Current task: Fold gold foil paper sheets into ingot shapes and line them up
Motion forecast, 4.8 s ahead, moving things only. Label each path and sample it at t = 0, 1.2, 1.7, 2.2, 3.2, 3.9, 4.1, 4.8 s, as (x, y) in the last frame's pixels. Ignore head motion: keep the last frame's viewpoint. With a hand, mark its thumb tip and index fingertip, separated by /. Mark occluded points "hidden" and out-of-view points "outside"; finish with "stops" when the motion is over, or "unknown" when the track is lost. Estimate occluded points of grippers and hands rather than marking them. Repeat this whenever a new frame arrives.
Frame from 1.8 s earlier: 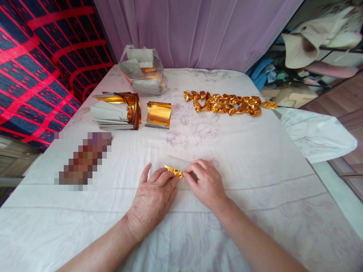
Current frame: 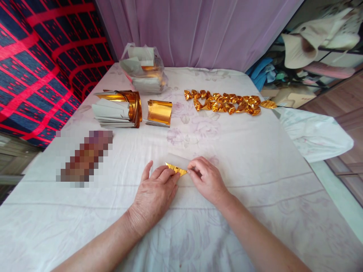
left hand: (175, 183)/(181, 175) (171, 186)/(180, 176) (170, 184)/(178, 179) (159, 180)/(172, 178) (160, 184)/(177, 180) stops
right hand: (191, 169)/(189, 172) (186, 171)/(182, 173) (183, 174)/(181, 174) (181, 175)/(180, 174) (183, 174)/(181, 172) (189, 172)/(182, 173) (191, 173)/(183, 173) (184, 172)/(183, 173)

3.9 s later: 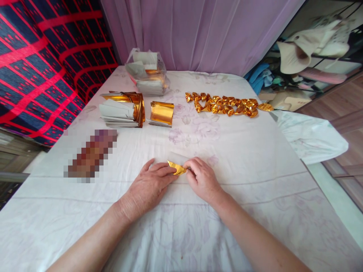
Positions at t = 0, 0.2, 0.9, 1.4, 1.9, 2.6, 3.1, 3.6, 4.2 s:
left hand: (164, 182)/(179, 178) (165, 182)/(179, 178) (164, 182)/(179, 178) (165, 181)/(178, 178) (167, 179)/(175, 178) (168, 172)/(173, 165) (171, 172)/(173, 170) (172, 170)/(173, 170) (170, 168)/(168, 170)
right hand: (190, 170)/(184, 171) (191, 171)/(185, 170) (185, 170)/(184, 171) (191, 169)/(185, 172) (191, 170)/(184, 172) (187, 172)/(180, 169) (184, 176)/(180, 172) (184, 171)/(181, 172) (185, 166)/(185, 168)

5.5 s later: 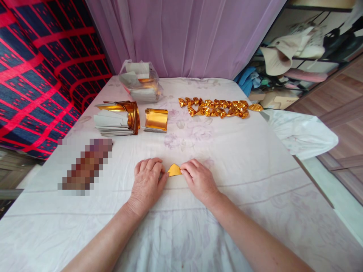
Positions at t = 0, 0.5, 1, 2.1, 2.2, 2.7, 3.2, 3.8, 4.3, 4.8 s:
left hand: (166, 173)/(164, 174) (166, 172)/(172, 169) (165, 172)/(172, 168) (168, 173)/(172, 168) (167, 174)/(172, 168) (163, 173)/(172, 168) (160, 173)/(172, 169) (161, 175)/(173, 167) (161, 176)/(173, 166) (161, 175)/(169, 165)
right hand: (184, 169)/(181, 172) (178, 172)/(181, 173) (187, 171)/(183, 171) (178, 173)/(180, 173) (180, 173)/(181, 173) (187, 172)/(181, 172) (185, 171)/(177, 167) (180, 174)/(175, 167) (181, 175)/(177, 169) (184, 171)/(181, 167)

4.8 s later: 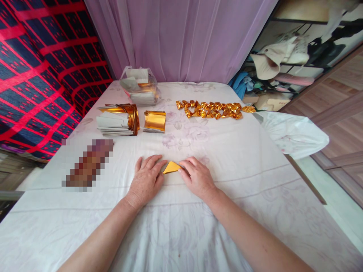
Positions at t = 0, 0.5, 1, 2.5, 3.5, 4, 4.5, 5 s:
left hand: (159, 173)/(167, 163) (166, 175)/(169, 170) (164, 172)/(169, 168) (167, 173)/(170, 171) (165, 178)/(167, 173) stops
right hand: (181, 168)/(178, 165) (180, 170)/(177, 169) (180, 172)/(177, 175) (184, 170)/(175, 171) (176, 177)/(174, 179) (175, 174)/(174, 177) stops

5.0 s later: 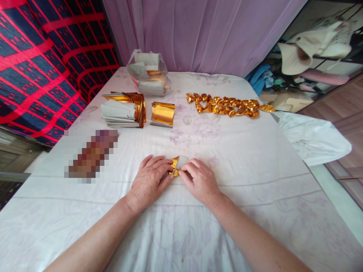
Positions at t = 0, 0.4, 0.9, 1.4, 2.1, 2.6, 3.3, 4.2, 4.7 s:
right hand: (182, 170)/(183, 175) (182, 170)/(183, 174) (183, 169)/(183, 174) (183, 170)/(183, 174) (183, 170)/(183, 174) (183, 170)/(183, 174) (185, 167)/(182, 169) (184, 171)/(182, 170) (189, 171)/(182, 174)

